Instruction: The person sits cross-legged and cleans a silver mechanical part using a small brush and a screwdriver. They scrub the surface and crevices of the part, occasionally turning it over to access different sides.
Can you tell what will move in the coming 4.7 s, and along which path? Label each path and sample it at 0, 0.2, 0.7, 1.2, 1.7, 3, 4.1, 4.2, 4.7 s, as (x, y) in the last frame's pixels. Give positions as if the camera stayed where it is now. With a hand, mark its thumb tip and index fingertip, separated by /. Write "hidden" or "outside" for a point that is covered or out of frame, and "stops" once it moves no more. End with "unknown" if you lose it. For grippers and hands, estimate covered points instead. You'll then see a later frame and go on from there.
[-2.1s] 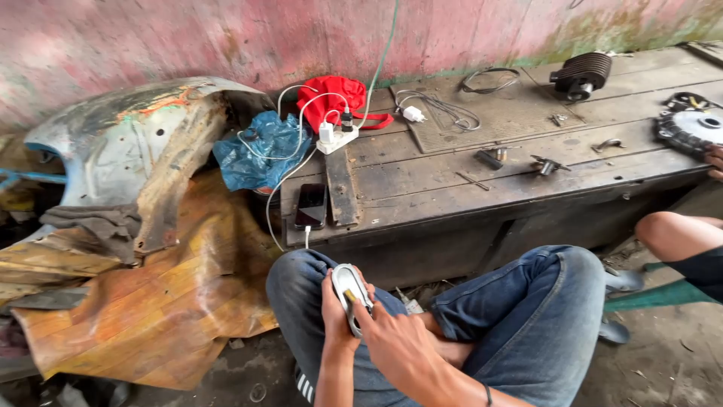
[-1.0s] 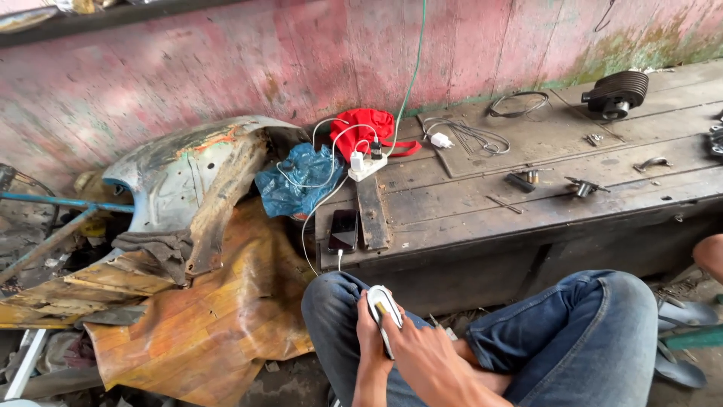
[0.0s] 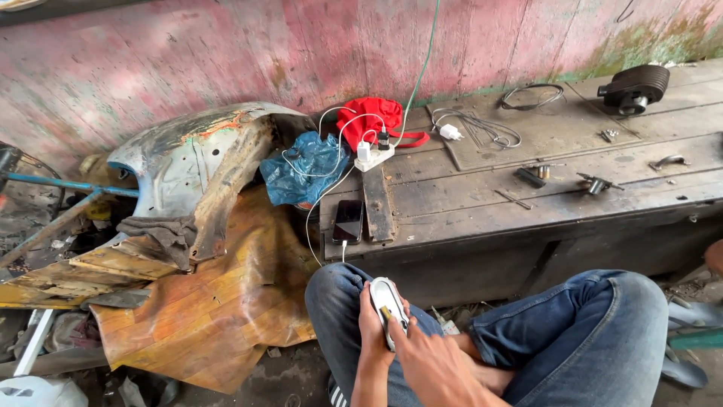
small yellow brush: (386, 314) (381, 298) (384, 308) (388, 319) (388, 322) (392, 318) (399, 303) (403, 310) (400, 304)
right hand: (409, 349)/(396, 324) (402, 333)/(389, 304) (407, 344)/(394, 319) (412, 355)/(399, 329) (409, 359)/(397, 330) (409, 346)/(401, 333) (416, 332)/(407, 312) (426, 344)/(412, 319) (422, 335)/(408, 311)

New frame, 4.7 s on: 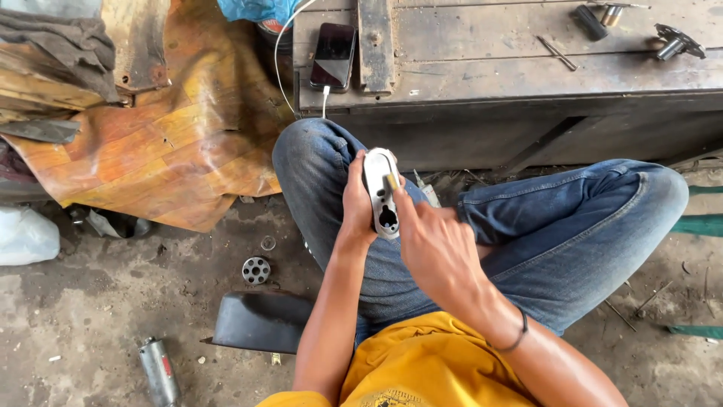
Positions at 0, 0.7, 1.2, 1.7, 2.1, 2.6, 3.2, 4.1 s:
small yellow brush: (392, 182) (413, 197) (412, 181) (414, 174) (427, 174) (428, 187) (416, 195) (407, 177)
right hand: (414, 222)/(401, 191) (414, 245)/(403, 215) (407, 212)/(398, 192) (411, 210)/(398, 186) (415, 212)/(401, 183) (421, 239)/(405, 200) (419, 234)/(400, 206) (408, 215)/(390, 182)

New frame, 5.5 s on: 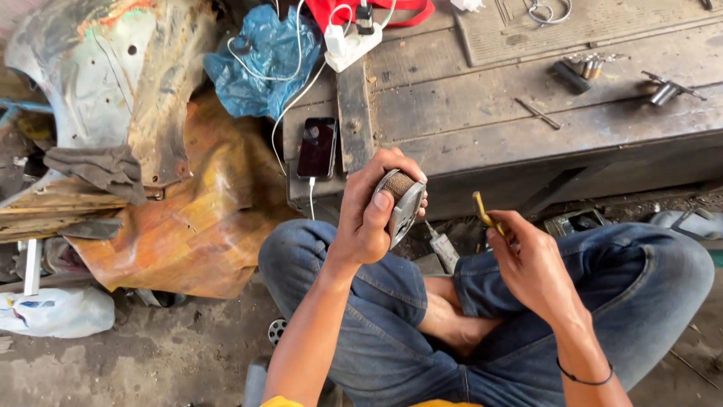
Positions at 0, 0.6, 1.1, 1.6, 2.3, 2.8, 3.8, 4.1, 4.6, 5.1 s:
silver oval metal part: (399, 205) (386, 145) (402, 149) (384, 158) (333, 160) (329, 167) (311, 169) (321, 170) (317, 174) (317, 179)
small yellow brush: (487, 217) (461, 187) (463, 186) (479, 138) (481, 125) stops
thin metal screwdriver: (538, 113) (538, 113) (538, 113) (538, 113) (545, 102) (426, 173) (387, 179) (411, 151) (408, 173) (413, 180)
left hand: (386, 193)/(422, 182) (347, 107)/(387, 108) (373, 117)/(408, 117) (345, 122)/(391, 120) (293, 130)/(335, 125) (287, 158)/(308, 135) (278, 170)/(328, 151) (284, 168)/(326, 147) (284, 181)/(331, 156) (286, 186)/(337, 163)
right hand: (493, 232)/(486, 216) (472, 191)/(460, 187) (469, 192)/(462, 189) (468, 139)/(462, 131) (545, 105)/(551, 106) (438, 173)/(448, 163) (386, 174)/(395, 181) (414, 138)/(423, 148) (413, 168)/(432, 172) (418, 174)/(432, 178)

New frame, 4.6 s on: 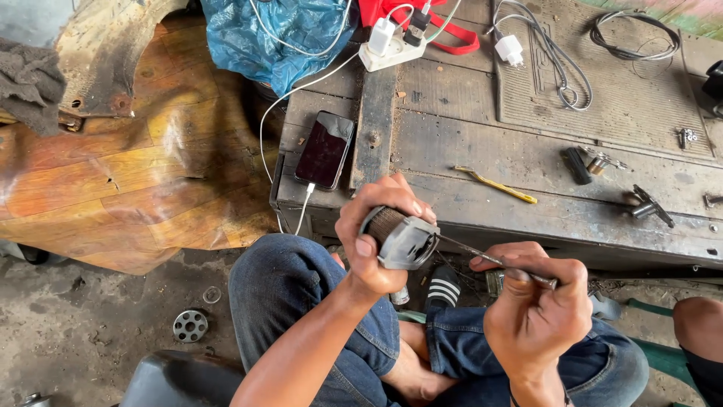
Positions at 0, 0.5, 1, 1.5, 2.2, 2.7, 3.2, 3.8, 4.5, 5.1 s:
silver oval metal part: (401, 237) (403, 245) (404, 240) (392, 213) (397, 216) (419, 227) (414, 224) (421, 234) (433, 232) (442, 236)
thin metal screwdriver: (496, 261) (498, 269) (496, 239) (500, 279) (478, 258) (499, 250) (524, 279) (499, 266) (495, 281) (492, 281)
left hand: (363, 240)/(415, 211) (371, 252)/(421, 224) (369, 239)/(418, 216) (340, 174)/(380, 167) (344, 179)/(388, 171) (391, 167)/(427, 167) (377, 163)/(429, 184) (382, 172)/(434, 193) (402, 179)/(438, 187) (424, 186)/(450, 201)
right hand: (521, 268)/(526, 270) (520, 273)/(524, 277) (526, 230)/(516, 238) (499, 279)/(529, 298) (477, 255)/(501, 273) (495, 244)/(513, 251) (528, 274)/(546, 285) (509, 259)/(518, 268) (489, 280)/(515, 291) (484, 279)/(511, 290)

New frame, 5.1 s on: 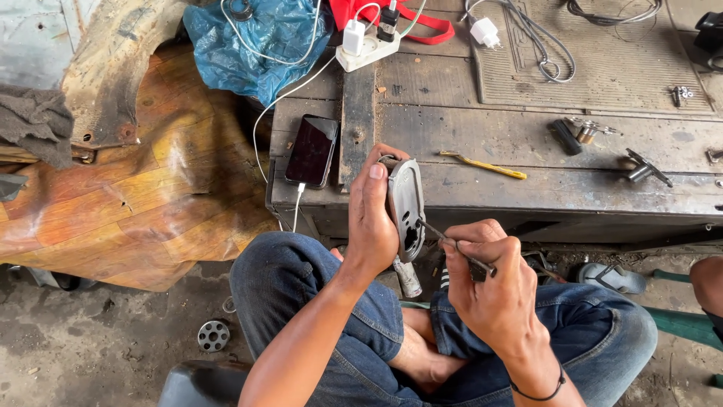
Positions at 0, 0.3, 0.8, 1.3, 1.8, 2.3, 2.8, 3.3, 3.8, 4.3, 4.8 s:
silver oval metal part: (403, 209) (412, 211) (424, 219) (425, 220) (425, 225) (421, 230) (422, 225) (448, 236) (441, 233) (447, 240) (446, 248)
thin metal screwdriver: (456, 246) (459, 250) (472, 258) (465, 270) (476, 270) (484, 271) (481, 270) (462, 249) (464, 261) (451, 256) (450, 258)
left hand: (379, 164)/(409, 176) (396, 174)/(422, 186) (411, 203)/(439, 206) (413, 205)/(441, 205) (410, 212)/(440, 211) (408, 229)/(440, 216) (409, 219)/(436, 208) (452, 241)/(458, 221) (432, 225)/(454, 218) (439, 240)/(460, 227) (441, 253)/(459, 234)
right hand: (451, 246)/(477, 254) (455, 250)/(477, 256) (469, 257)/(494, 260) (461, 271)/(485, 277) (476, 272)/(500, 280) (485, 270)/(512, 286) (484, 270)/(507, 283) (464, 277)/(450, 250) (485, 271)/(465, 259) (461, 275)/(454, 256) (462, 276)/(458, 257)

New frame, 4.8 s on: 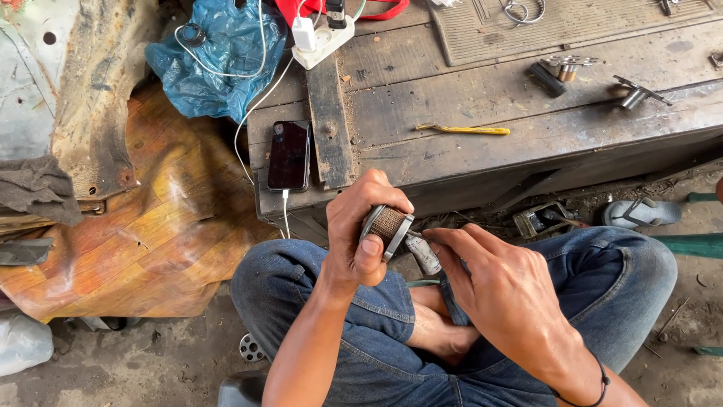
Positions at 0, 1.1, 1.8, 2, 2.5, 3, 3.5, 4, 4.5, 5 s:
silver oval metal part: (389, 231) (365, 195) (372, 198) (372, 199) (369, 200) (354, 190) (361, 186) (377, 178) (394, 171) (390, 175)
thin metal screwdriver: (420, 235) (439, 236) (416, 225) (419, 223) (449, 204) (453, 190) (456, 192) (441, 220) hidden hidden
left hand: (373, 238)/(409, 213) (324, 152)/(367, 151) (331, 154)/(376, 152) (332, 152)/(378, 152) (335, 148)/(378, 158) (319, 148)/(360, 153) (322, 146)/(364, 151) (330, 145)/(370, 147) (367, 158)/(380, 138) (371, 152)/(373, 128)
right hand: (434, 251)/(428, 233) (447, 248)/(441, 233) (420, 229)/(417, 224) (422, 227)/(415, 223) (458, 208)/(444, 196) (452, 194)/(457, 193) (461, 195)/(455, 202) (448, 228)/(442, 216) (465, 174)/(466, 144) (481, 142)/(484, 131)

